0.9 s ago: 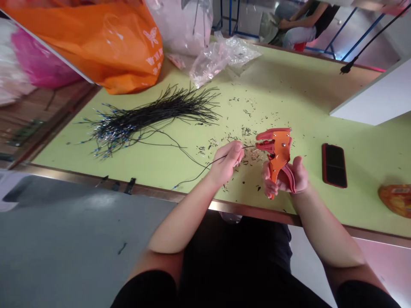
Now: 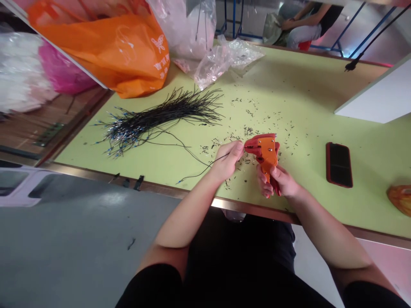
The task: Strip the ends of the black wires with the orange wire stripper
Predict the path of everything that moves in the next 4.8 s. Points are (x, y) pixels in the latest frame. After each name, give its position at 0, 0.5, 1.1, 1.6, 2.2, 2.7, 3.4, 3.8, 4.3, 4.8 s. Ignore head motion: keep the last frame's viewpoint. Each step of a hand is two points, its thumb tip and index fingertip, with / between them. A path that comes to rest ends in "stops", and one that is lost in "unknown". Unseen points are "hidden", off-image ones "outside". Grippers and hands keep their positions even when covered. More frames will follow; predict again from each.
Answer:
orange wire stripper: (268, 157) (265, 158) (270, 159) (293, 145) (268, 157) (271, 155) (266, 157) (265, 156) (265, 157) (291, 144)
single black wire with blue tip: (215, 161) (214, 156) (210, 153) (203, 158) (207, 153) (210, 152) (212, 154) (212, 154) (213, 151) (208, 168)
left hand: (242, 143)/(234, 159) (237, 139)/(232, 154) (214, 120)/(218, 150) (225, 137)/(226, 157) (226, 134)/(229, 156) (230, 138)/(232, 158) (236, 140)/(234, 160) (237, 140)/(233, 161) (236, 138)/(236, 156) (232, 138)/(230, 155)
right hand: (272, 167)/(266, 181) (276, 175)/(258, 183) (292, 177)/(264, 182) (288, 161)/(266, 166) (278, 167)/(256, 181) (284, 167)/(254, 177) (276, 174)/(252, 177) (268, 170)/(259, 182) (264, 176)/(259, 184) (288, 161)/(268, 160)

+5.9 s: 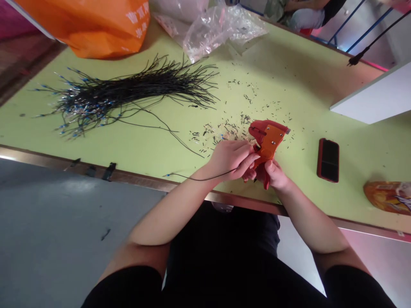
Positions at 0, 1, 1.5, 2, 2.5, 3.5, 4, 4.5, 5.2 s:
orange wire stripper: (268, 145) (286, 140) (274, 150) (270, 150) (263, 150) (269, 148) (273, 148) (270, 149) (266, 150)
single black wire with blue tip: (213, 178) (205, 165) (206, 152) (207, 154) (204, 158) (205, 151) (201, 144) (200, 144) (205, 138)
left hand: (256, 155)/(249, 164) (250, 144)/(238, 158) (250, 141)/(239, 154) (247, 139)/(236, 152) (233, 143)/(244, 151) (236, 129)/(227, 150) (238, 126)/(227, 150) (237, 126)/(227, 150) (221, 111)/(223, 145)
right hand: (270, 162)/(251, 171) (295, 154)/(268, 166) (285, 162)/(266, 180) (280, 160)/(263, 179) (273, 159)/(259, 177) (282, 158)/(262, 175) (286, 157)/(264, 176) (274, 164)/(265, 176) (267, 174)/(256, 179)

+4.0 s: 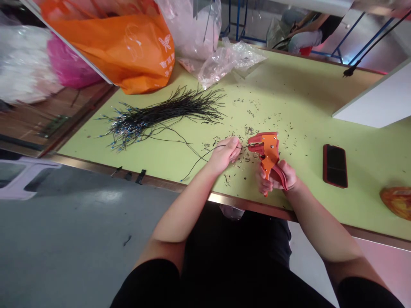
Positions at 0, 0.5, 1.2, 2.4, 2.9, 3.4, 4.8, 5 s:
orange wire stripper: (270, 153) (267, 154) (264, 155) (268, 152) (268, 149) (271, 150) (278, 149) (272, 155)
single black wire with blue tip: (210, 151) (209, 152) (213, 147) (220, 178) (221, 185) (223, 188) (210, 153) (211, 151)
left hand: (238, 136)/(232, 157) (237, 136)/(231, 157) (224, 125)/(228, 153) (248, 148)/(243, 158) (253, 155)/(244, 167) (256, 161)/(248, 169) (234, 137)/(236, 155) (235, 137)/(235, 156)
right hand: (282, 160)/(264, 178) (271, 167)/(266, 179) (264, 175)/(258, 181) (261, 159)/(250, 160) (266, 155)/(251, 160) (272, 156)/(252, 164) (300, 145)/(269, 170) (293, 150)/(262, 178)

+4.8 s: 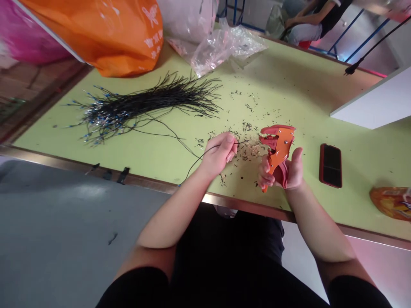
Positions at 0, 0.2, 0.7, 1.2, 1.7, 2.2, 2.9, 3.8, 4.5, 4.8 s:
orange wire stripper: (280, 149) (274, 155) (271, 156) (267, 158) (262, 156) (334, 141) (266, 152) (264, 152) (285, 145) (268, 157)
single black wire with blue tip: (206, 152) (207, 150) (209, 151) (210, 152) (211, 151) (190, 150) (219, 179) (220, 182) (215, 167) (210, 156)
left hand: (234, 134)/(234, 154) (236, 134)/(234, 155) (240, 136)/(234, 158) (243, 137)/(236, 157) (238, 134)/(234, 149) (201, 111)/(206, 134) (250, 150)/(240, 163) (255, 156)/(247, 168) (247, 147)/(240, 161) (242, 140)/(234, 158)
right hand: (305, 146)/(269, 172) (298, 152)/(263, 180) (295, 154)/(260, 179) (280, 160)/(258, 182) (276, 163)/(257, 181) (358, 144)/(308, 154) (283, 157)/(248, 166) (277, 156)/(250, 172) (305, 145)/(268, 164) (289, 153)/(258, 180)

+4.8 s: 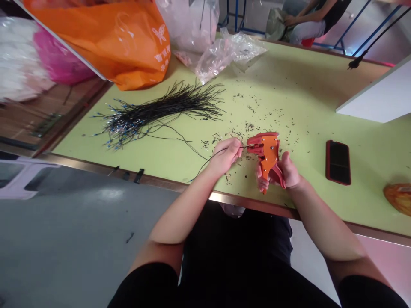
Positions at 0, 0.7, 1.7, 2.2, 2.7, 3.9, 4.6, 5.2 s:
right hand: (289, 150)/(260, 177) (277, 157)/(256, 181) (275, 152)/(258, 175) (273, 154)/(259, 175) (272, 161)/(261, 177) (277, 156)/(252, 175) (272, 158)/(253, 175) (269, 156)/(256, 174)

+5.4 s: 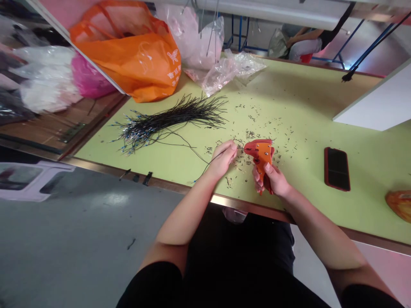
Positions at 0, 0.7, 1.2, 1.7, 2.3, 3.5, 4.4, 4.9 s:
orange wire stripper: (263, 159) (278, 154) (270, 154) (264, 154) (265, 153) (267, 153) (270, 153) (273, 153)
single black wire with blue tip: (215, 157) (199, 159) (215, 171) (222, 182) (224, 184) (225, 181) (228, 175) (228, 179)
left hand: (239, 143)/(232, 159) (216, 132)/(212, 148) (233, 147)/(232, 158) (244, 159)/(243, 168) (248, 164)/(242, 172) (246, 159)/(242, 168) (247, 161)/(245, 168) (249, 162)/(248, 168)
right hand: (265, 163)/(258, 179) (289, 158)/(270, 173) (278, 161)/(253, 168) (273, 159)/(249, 169) (274, 158)/(249, 169) (274, 159)/(256, 173) (286, 155)/(253, 171) (292, 155)/(248, 165)

